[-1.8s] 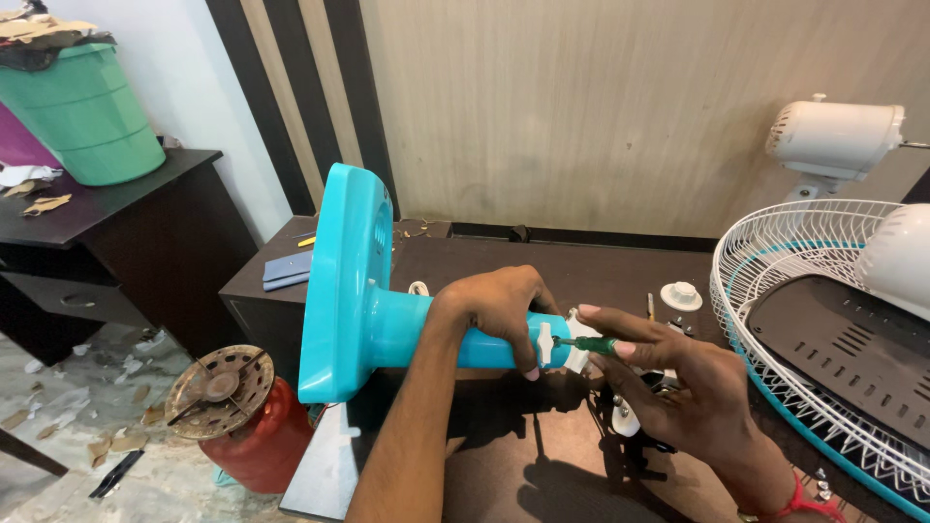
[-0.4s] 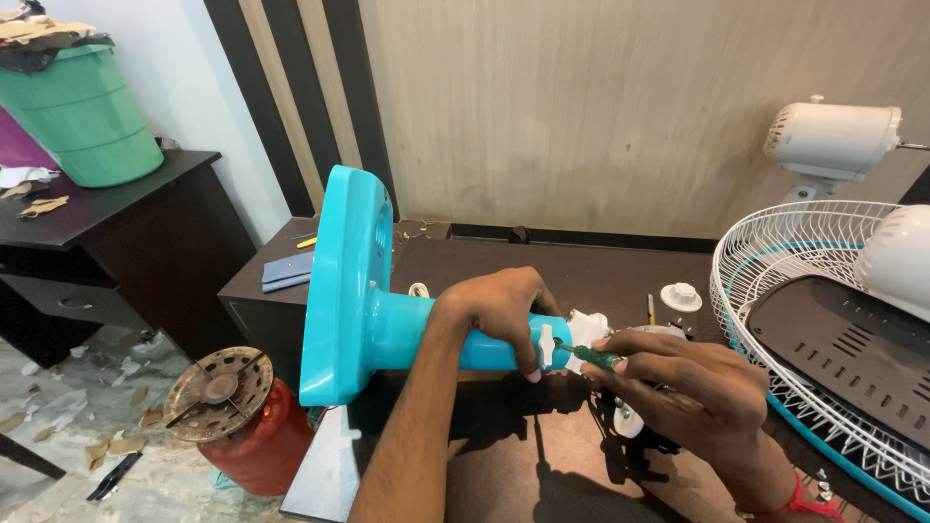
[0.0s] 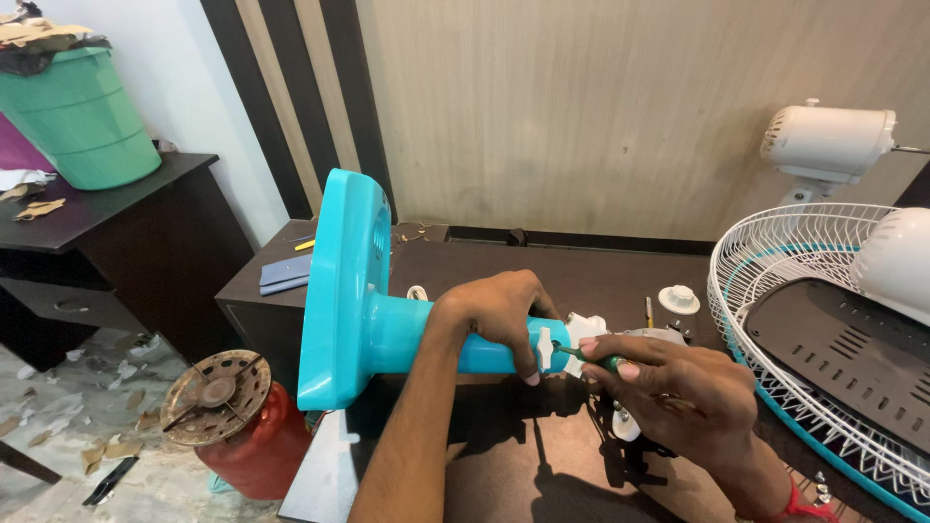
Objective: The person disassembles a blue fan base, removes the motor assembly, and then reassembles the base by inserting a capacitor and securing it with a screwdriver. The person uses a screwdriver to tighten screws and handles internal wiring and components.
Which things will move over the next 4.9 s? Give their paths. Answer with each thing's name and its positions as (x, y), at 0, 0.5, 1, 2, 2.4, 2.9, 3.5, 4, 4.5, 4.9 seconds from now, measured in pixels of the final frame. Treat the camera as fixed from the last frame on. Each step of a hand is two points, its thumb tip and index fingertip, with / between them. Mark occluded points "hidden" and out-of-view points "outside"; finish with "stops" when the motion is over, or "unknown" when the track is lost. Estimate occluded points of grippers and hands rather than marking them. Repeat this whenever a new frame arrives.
green-handled screwdriver: (596, 359) (595, 360) (588, 347) (590, 360) (584, 354) (587, 357) (595, 362) (575, 352) (564, 350) (565, 352)
right hand: (595, 385)/(613, 358) (601, 376)/(615, 372) (602, 379)/(615, 355) (600, 373)/(608, 372) (603, 386)/(614, 365) (600, 370)/(614, 369) (604, 370)/(610, 374) (649, 396)/(586, 349) (620, 370)/(607, 355) (615, 371)/(603, 356)

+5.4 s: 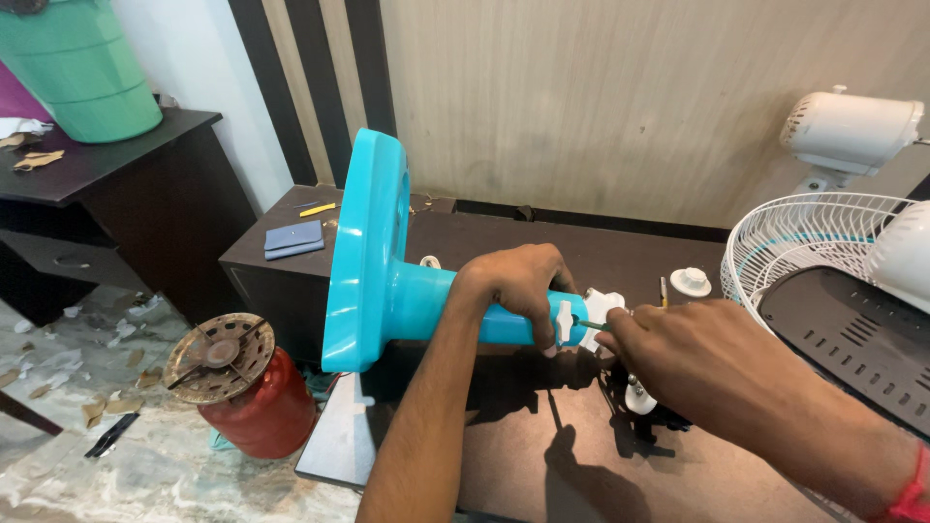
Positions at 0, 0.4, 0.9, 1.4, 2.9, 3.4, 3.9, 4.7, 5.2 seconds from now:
blue fan base with attached motor: (411, 299) (411, 299) (410, 300) (411, 303) (399, 311) (400, 296) (420, 236) (418, 323) (398, 362)
green-handled screwdriver: (599, 327) (595, 330) (593, 329) (631, 326) hidden hidden hidden (726, 411) (726, 411)
left hand: (541, 354)/(566, 309) (540, 357)/(567, 305) (541, 356)/(567, 310) (542, 357)/(566, 312) (540, 365)/(521, 305) (466, 340)/(481, 269) (472, 249)/(517, 221) (469, 341)/(493, 272) (468, 362)/(465, 313)
right hand: (613, 351)/(639, 344) (639, 362)/(626, 338) (595, 351)/(627, 353) (617, 339)/(625, 324) (677, 355)/(725, 344) (639, 352)/(652, 370) (652, 359)/(672, 339) (660, 319)/(709, 236) (626, 300)/(661, 203)

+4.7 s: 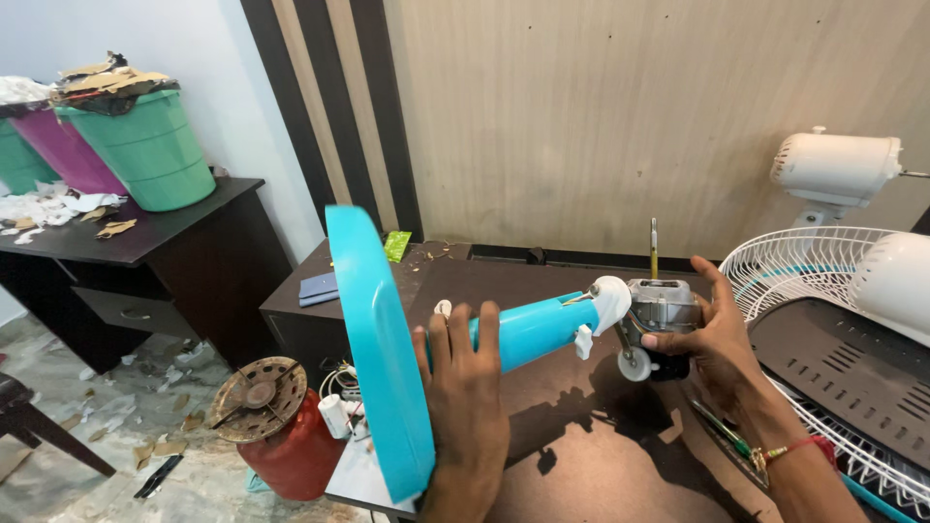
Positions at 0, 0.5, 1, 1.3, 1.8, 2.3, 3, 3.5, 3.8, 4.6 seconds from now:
blue fan base with attached motor: (427, 352) (412, 387) (398, 377) (394, 369) (389, 359) (415, 368) (440, 367) (437, 367) (440, 368) (452, 374)
left hand: (469, 365)/(485, 305) (472, 386)/(467, 341) (453, 369)/(455, 341) (447, 349)/(453, 348) (462, 355)/(456, 330) (476, 338)/(483, 328) (499, 331)/(484, 293) (331, 262)/(381, 273) (334, 259)/(372, 277) (342, 266)/(374, 286)
right hand: (649, 344)/(694, 266) (619, 327)/(647, 238) (600, 330)/(630, 247) (594, 331)/(630, 250) (595, 334)/(636, 256) (606, 324)/(660, 239) (612, 314)/(655, 235) (613, 315)/(653, 236) (615, 309)/(643, 232) (607, 293)/(609, 233)

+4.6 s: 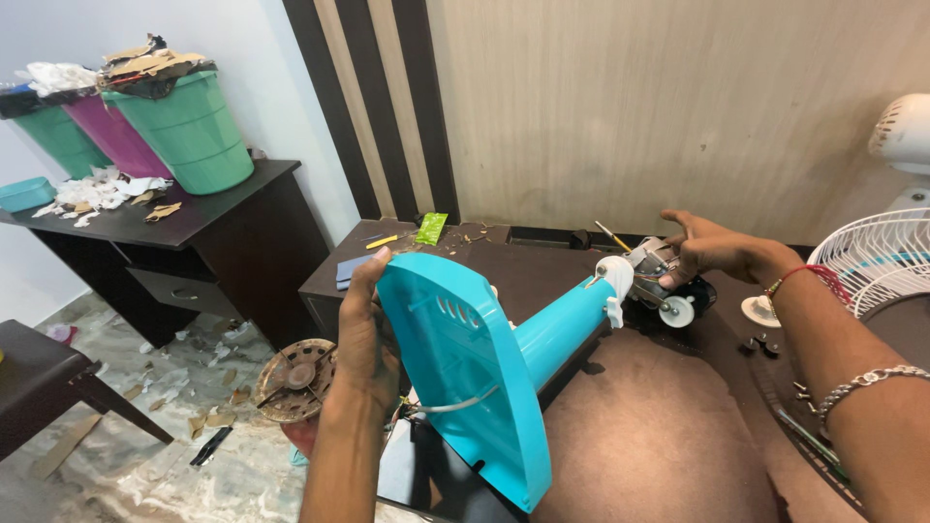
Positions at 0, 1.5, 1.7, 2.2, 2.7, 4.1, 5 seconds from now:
blue fan base with attached motor: (494, 369) (531, 369) (532, 369) (527, 372) (525, 364) (574, 386) (576, 383)
push-button switch block with wired capacitor: hidden hidden hidden (394, 428) (399, 427) (481, 436) (481, 436)
left hand: (379, 255)/(412, 276) (413, 273)/(455, 277) (411, 277)/(453, 278) (396, 358)/(359, 355) (402, 402)/(414, 422) (404, 280)/(483, 280) (469, 281)/(502, 304)
right hand: (664, 283)/(666, 216) (598, 479)/(586, 400) (602, 484)/(588, 404) (598, 488)/(586, 417) (587, 474)/(581, 397) (708, 314)/(697, 270) (699, 308)/(703, 284)

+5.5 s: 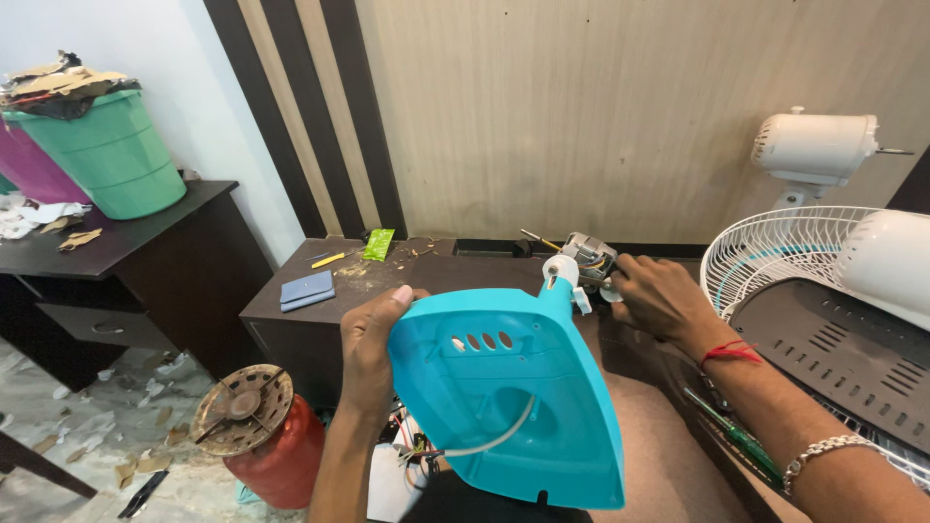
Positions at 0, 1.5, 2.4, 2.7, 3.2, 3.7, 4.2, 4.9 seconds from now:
blue fan base with attached motor: (513, 381) (521, 375) (515, 369) (514, 365) (515, 363) (516, 360) (515, 360) (533, 377)
push-button switch block with wired capacitor: (398, 427) (398, 427) (398, 427) (398, 427) (398, 427) (398, 427) (348, 469) outside
left hand: (399, 296)/(436, 315) (375, 326)/(399, 351) (370, 328)/(404, 337) (376, 318)/(408, 333) (388, 312)/(412, 332) (383, 330)/(400, 339) (418, 445)/(402, 407) (409, 502)/(382, 463)
right hand: (620, 301)/(629, 286) (603, 299)/(613, 236) (622, 269)/(613, 258) (574, 397)/(575, 325) (599, 387)/(598, 349) (600, 381)/(591, 334) (618, 378)/(614, 340) (637, 387)/(614, 329)

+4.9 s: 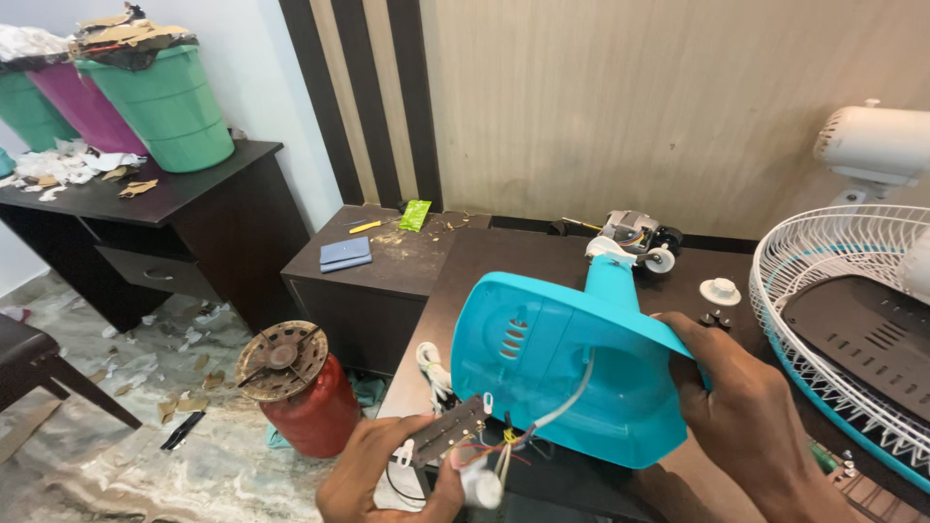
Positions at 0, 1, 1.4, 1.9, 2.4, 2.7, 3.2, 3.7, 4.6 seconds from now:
blue fan base with attached motor: (578, 353) (605, 359) stops
push-button switch block with wired capacitor: (449, 431) (517, 384) (532, 395) (526, 386) (527, 386) (527, 386) (528, 386) stops
left hand: (450, 459)/(427, 420) (510, 397)/(490, 350) (522, 409)/(499, 370) (514, 399)/(482, 362) (524, 400)/(494, 371) (527, 396)/(499, 373) (528, 397)/(500, 374) (532, 397)/(503, 378) (531, 385)/(494, 376)
right hand: (682, 372)/(665, 313) (812, 361)/(817, 324) (874, 432)/(875, 421) (867, 490)/(874, 456) (860, 481)/(866, 456) (860, 487)/(873, 458) (854, 476)/(872, 459) (855, 473)/(870, 459) (884, 484)/(892, 465)

